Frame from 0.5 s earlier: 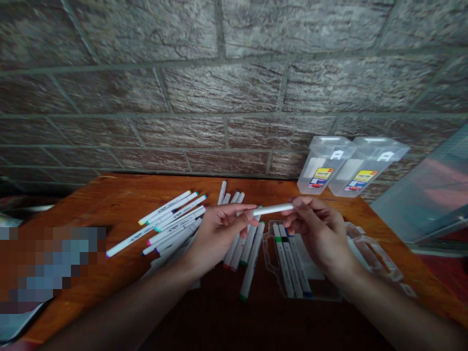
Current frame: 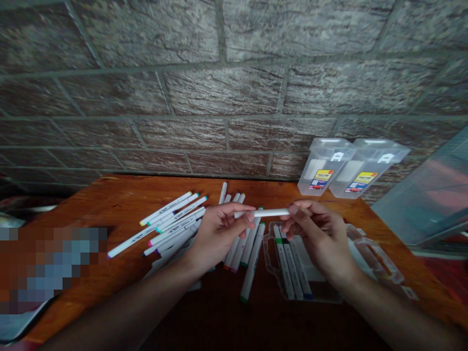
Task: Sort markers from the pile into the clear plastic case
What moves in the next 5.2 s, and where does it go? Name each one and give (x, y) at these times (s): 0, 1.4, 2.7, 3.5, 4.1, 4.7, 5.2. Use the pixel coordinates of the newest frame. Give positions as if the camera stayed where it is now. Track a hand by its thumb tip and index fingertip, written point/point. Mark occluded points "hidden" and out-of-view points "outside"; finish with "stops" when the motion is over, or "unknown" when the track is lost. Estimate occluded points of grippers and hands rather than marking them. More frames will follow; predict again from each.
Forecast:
left hand: (258, 214)/(258, 212) (257, 217)/(256, 214) (242, 203)/(243, 204) (236, 200)/(246, 201) (247, 211)/(263, 203) (253, 219)/(267, 207) (249, 212)/(262, 211)
right hand: (289, 207)/(287, 212) (272, 227)/(273, 221) (287, 220)/(276, 209) (296, 208)/(286, 206) (296, 203)/(291, 202) stops

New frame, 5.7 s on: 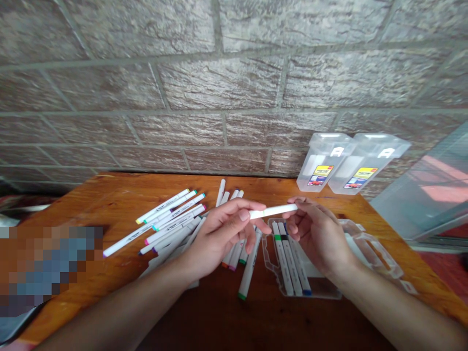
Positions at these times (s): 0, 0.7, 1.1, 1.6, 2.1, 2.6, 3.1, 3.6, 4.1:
white marker with light green end: (273, 211) (274, 213) (272, 208) (272, 207) (271, 208) (268, 210) (266, 213) (269, 224) (271, 227)
left hand: (249, 214)/(266, 209) (259, 222)/(267, 211) (252, 208)/(259, 203) (253, 211)/(257, 204) (251, 208)/(252, 206) (255, 210)/(254, 208) (258, 214)/(256, 213) (263, 225)/(263, 223) (263, 228)/(264, 226)
right hand: (294, 201)/(291, 202) (296, 199)/(292, 200) (296, 198)/(293, 201) (297, 198)/(294, 200) (299, 198)/(295, 202) (298, 199)/(291, 203) (291, 204)/(287, 211) (266, 230)/(270, 227) (264, 232)/(270, 232)

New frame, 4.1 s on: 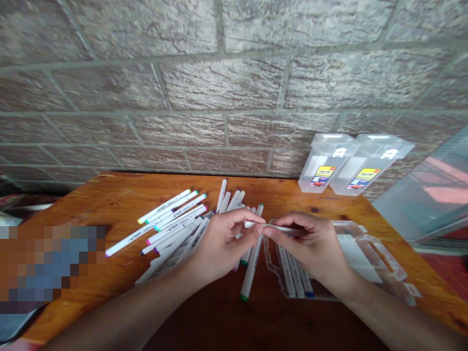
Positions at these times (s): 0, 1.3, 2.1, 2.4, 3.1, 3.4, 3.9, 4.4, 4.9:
white marker with light green end: (273, 227) (269, 220) (261, 210) (260, 209) (262, 207) (262, 206) (262, 204) (265, 204) (271, 209)
left hand: (264, 228)/(265, 227) (249, 206)/(254, 214) (239, 197)/(241, 205) (238, 197)/(240, 206) (239, 197)/(240, 206) (236, 195)/(242, 199) (234, 197)/(244, 199) (238, 196)/(247, 197) (249, 214)/(264, 205)
right hand: (266, 232)/(271, 232) (270, 224)/(268, 218) (282, 216)/(276, 209) (286, 214)/(277, 206) (294, 209)/(281, 200) (294, 206)/(281, 200) (292, 202)/(284, 200) (291, 199)/(285, 200) (293, 199)/(289, 200)

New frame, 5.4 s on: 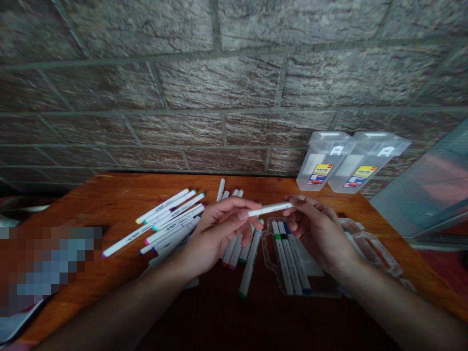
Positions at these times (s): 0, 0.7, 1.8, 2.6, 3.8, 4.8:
left hand: (250, 213)/(260, 209) (251, 212)/(257, 210) (252, 210)/(255, 209) (259, 222)/(259, 217) (254, 213)/(258, 212) (238, 201)/(242, 203)
right hand: (290, 198)/(286, 199) (292, 198)/(289, 200) (292, 200)/(291, 208) (268, 221)/(275, 215) (266, 223)/(271, 218) (281, 211)/(274, 205)

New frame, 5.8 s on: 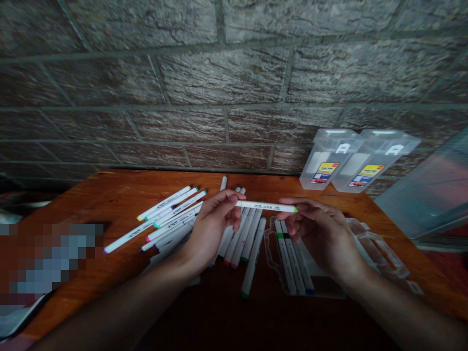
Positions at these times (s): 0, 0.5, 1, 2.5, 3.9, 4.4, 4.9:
white marker with light green end: (265, 206) (265, 204) (264, 203) (277, 208) stops
left hand: (240, 197)/(245, 199) (237, 196)/(246, 197) (239, 195)/(249, 196) (261, 216)/(270, 207) (258, 211)/(266, 203) (259, 211)/(266, 203) (258, 210)/(261, 206)
right hand: (297, 205)/(282, 200) (298, 206)/(283, 198) (295, 203)/(285, 197) (299, 196)/(295, 196) (303, 193)/(299, 195) (302, 194)/(299, 195) (301, 197)/(298, 199)

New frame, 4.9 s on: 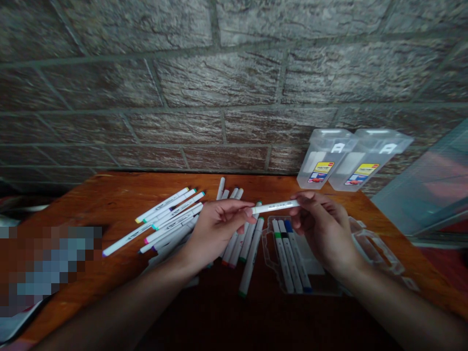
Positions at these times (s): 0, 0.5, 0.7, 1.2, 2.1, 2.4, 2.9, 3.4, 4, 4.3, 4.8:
white marker with light green end: (271, 208) (270, 208) (267, 208) (269, 220) (266, 220) (263, 218) (262, 213) (256, 205) (255, 205) (249, 205) (244, 202)
left hand: (255, 211)/(258, 207) (257, 213)/(256, 209) (257, 213)/(257, 207) (259, 222)/(259, 218) (256, 215)/(259, 218) (251, 210)/(254, 215) (243, 204)/(248, 207) (236, 196)/(239, 199) (236, 193)/(236, 198) (236, 193)/(236, 197) (237, 192)/(242, 193)
right hand: (297, 197)/(295, 199) (296, 198)/(292, 201) (289, 201)/(286, 204) (266, 225)/(271, 221) (264, 225)/(266, 222) (266, 221)/(265, 217) (272, 215)/(269, 213) (282, 209)/(272, 203) (286, 212)/(272, 203) (274, 215)/(268, 215) (265, 226)/(258, 216)

